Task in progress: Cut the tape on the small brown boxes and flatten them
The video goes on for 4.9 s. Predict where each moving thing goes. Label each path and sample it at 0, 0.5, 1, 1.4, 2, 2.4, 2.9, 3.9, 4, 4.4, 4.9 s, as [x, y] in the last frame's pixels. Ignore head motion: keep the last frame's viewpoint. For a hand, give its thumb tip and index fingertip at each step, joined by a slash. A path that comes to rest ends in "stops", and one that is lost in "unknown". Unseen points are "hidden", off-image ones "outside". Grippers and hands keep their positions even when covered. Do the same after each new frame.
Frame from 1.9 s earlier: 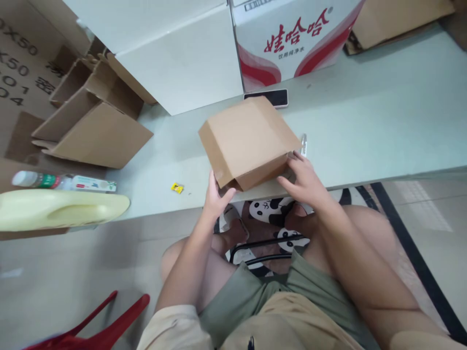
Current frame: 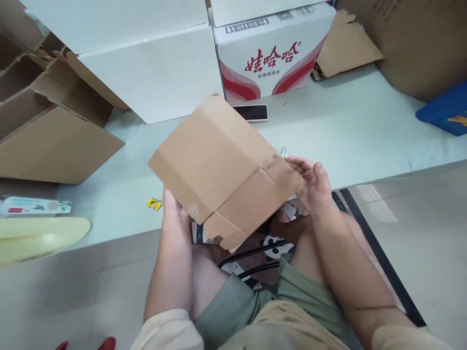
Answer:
small brown cardboard box: [223, 170] [306, 127] outside [351, 62] stops
small brown cardboard box: [58, 136] [58, 136] [58, 136] [58, 136] [58, 136] [64, 149] [144, 176] [233, 170] [237, 170] [242, 175] [245, 174]
left hand: [182, 169]/[186, 174] [162, 175]/[176, 168] [165, 168]/[179, 170] [146, 172]/[158, 176] [111, 192]/[111, 193] [105, 190]/[110, 190] [89, 191]/[108, 174] [173, 174]/[195, 176] [180, 179]/[198, 180] [208, 188]/[186, 166] [215, 187]/[188, 160]
right hand: [314, 159]/[289, 162] [350, 170]/[356, 180] [436, 9]/[393, 69] [267, 144]/[268, 155] [115, 143]/[91, 136] [90, 135]/[86, 130] [184, 182]/[187, 186] [260, 208]/[251, 190] [268, 203]/[270, 178] [288, 193]/[302, 172] [287, 185]/[298, 146]

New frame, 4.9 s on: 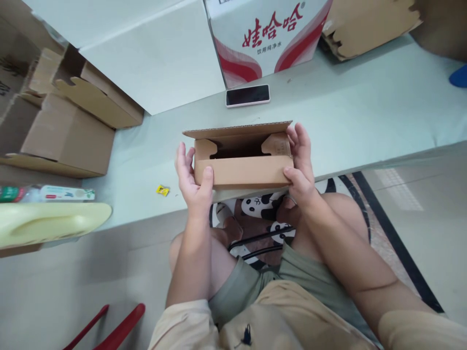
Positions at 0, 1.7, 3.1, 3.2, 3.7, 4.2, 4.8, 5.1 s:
small brown cardboard box: [242, 157] [225, 128] [227, 149] [227, 149] [231, 150] [224, 158] [227, 155] [231, 150]
white utility knife: [286, 155] [286, 155] [283, 151] [280, 156] [296, 156] [280, 168] [260, 183] [257, 180]
left hand: [210, 170]/[183, 144] [200, 156]/[217, 151] [204, 169]/[210, 148] [204, 170]/[210, 149] [215, 173]/[219, 151] [235, 185]/[231, 159] stops
right hand: [283, 165]/[295, 124] [283, 176]/[275, 144] [275, 170]/[277, 165] [276, 172]/[276, 170] [291, 179]/[282, 152] unknown

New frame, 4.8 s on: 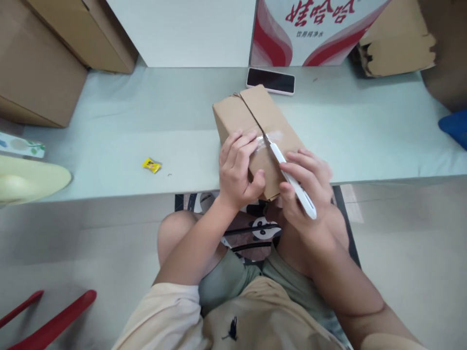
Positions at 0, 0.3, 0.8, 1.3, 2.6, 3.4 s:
small brown cardboard box: [257, 139] [264, 134] [269, 134] [265, 137] [263, 143] [238, 130]
white utility knife: [290, 178] [289, 174] [299, 174] [306, 182] [355, 195] [304, 145]
left hand: [266, 176]/[260, 143] [268, 175]/[262, 145] [264, 171]/[266, 145] [263, 173]/[263, 146] [253, 176]/[253, 149] [199, 135]/[204, 134]
right hand: [281, 186]/[275, 168] [279, 178]/[273, 166] [286, 172]/[278, 161] [291, 181]/[285, 175] [308, 198]/[301, 164] [286, 165]/[291, 150]

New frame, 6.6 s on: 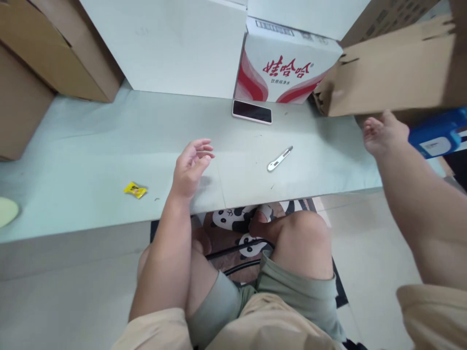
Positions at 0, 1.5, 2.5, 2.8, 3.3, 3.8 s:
small brown cardboard box: [390, 73] hidden [335, 98] stops
small brown cardboard box: [69, 51] [67, 66] [246, 165] [240, 166] [219, 145] [256, 128]
left hand: [210, 158]/[211, 144] [117, 146]/[111, 144] [189, 145]/[200, 144] [201, 146]/[201, 131] [158, 134]/[163, 130] [216, 146]/[223, 170]
right hand: [371, 111]/[375, 123] [114, 71]/[106, 72] [273, 169]/[285, 152] [279, 177]/[266, 172] [277, 176]/[271, 155] [284, 183]/[279, 154]

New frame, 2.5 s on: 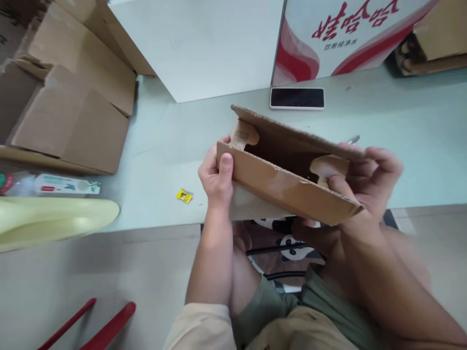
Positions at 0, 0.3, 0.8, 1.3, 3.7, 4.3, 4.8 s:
small brown cardboard box: [288, 170] [280, 172] [258, 146] [326, 118] [316, 165] [329, 169] [308, 171]
white utility knife: [352, 141] [352, 141] [352, 141] [352, 141] hidden [338, 207] [459, 157]
left hand: [221, 156]/[233, 151] [234, 155]/[233, 136] [193, 146]/[198, 138] [251, 150]/[260, 174] [277, 171]/[283, 147] [279, 173]/[284, 149] [274, 175]/[277, 154]
right hand: [329, 178]/[353, 154] [341, 191]/[318, 182] [336, 186]/[326, 155] [349, 200]/[341, 157] unknown

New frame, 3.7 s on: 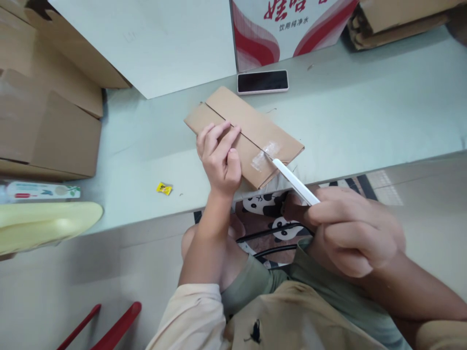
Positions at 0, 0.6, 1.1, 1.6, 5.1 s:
small brown cardboard box: [244, 134] [245, 135] [240, 135] [224, 139] hidden
white utility knife: hidden [292, 176] [380, 118] [308, 130] hidden
left hand: [232, 150]/[240, 129] [233, 150]/[237, 129] [229, 153]/[233, 135] [185, 156]/[191, 135] [170, 153]/[164, 134]

